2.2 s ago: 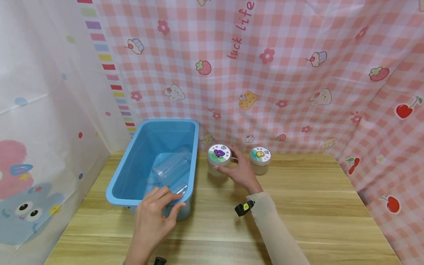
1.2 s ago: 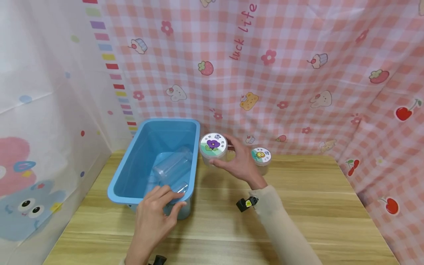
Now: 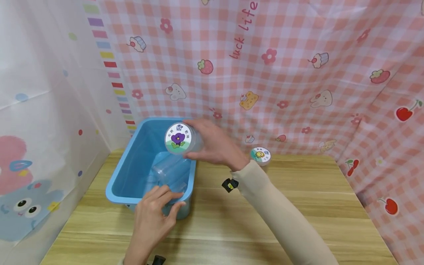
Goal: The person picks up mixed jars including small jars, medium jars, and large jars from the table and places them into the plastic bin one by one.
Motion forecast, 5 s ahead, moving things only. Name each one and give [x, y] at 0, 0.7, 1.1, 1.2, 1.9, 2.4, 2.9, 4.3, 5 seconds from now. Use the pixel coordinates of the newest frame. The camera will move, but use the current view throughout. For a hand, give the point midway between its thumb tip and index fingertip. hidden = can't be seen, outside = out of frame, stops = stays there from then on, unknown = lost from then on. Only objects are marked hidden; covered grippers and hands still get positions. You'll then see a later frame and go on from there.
clear jar with purple flower lid: [182, 139] [173, 151] [171, 177] stops
right hand: [184, 139] [177, 148] [178, 148] [179, 147] [199, 146] [215, 142] [229, 139] [248, 142] [254, 145]

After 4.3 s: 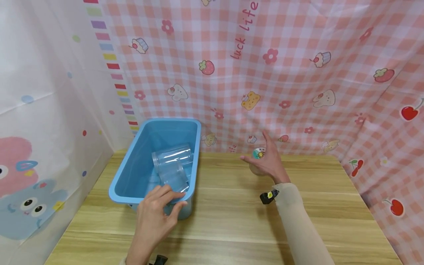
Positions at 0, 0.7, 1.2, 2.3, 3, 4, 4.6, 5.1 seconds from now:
clear jar with yellow flower lid: [259, 160] [259, 160] [260, 160] [257, 160] [251, 154] [227, 143] [214, 140] [197, 139]
right hand: [250, 142] [256, 145] [258, 152] [253, 154] [247, 149] [224, 140] [210, 138] [195, 138]

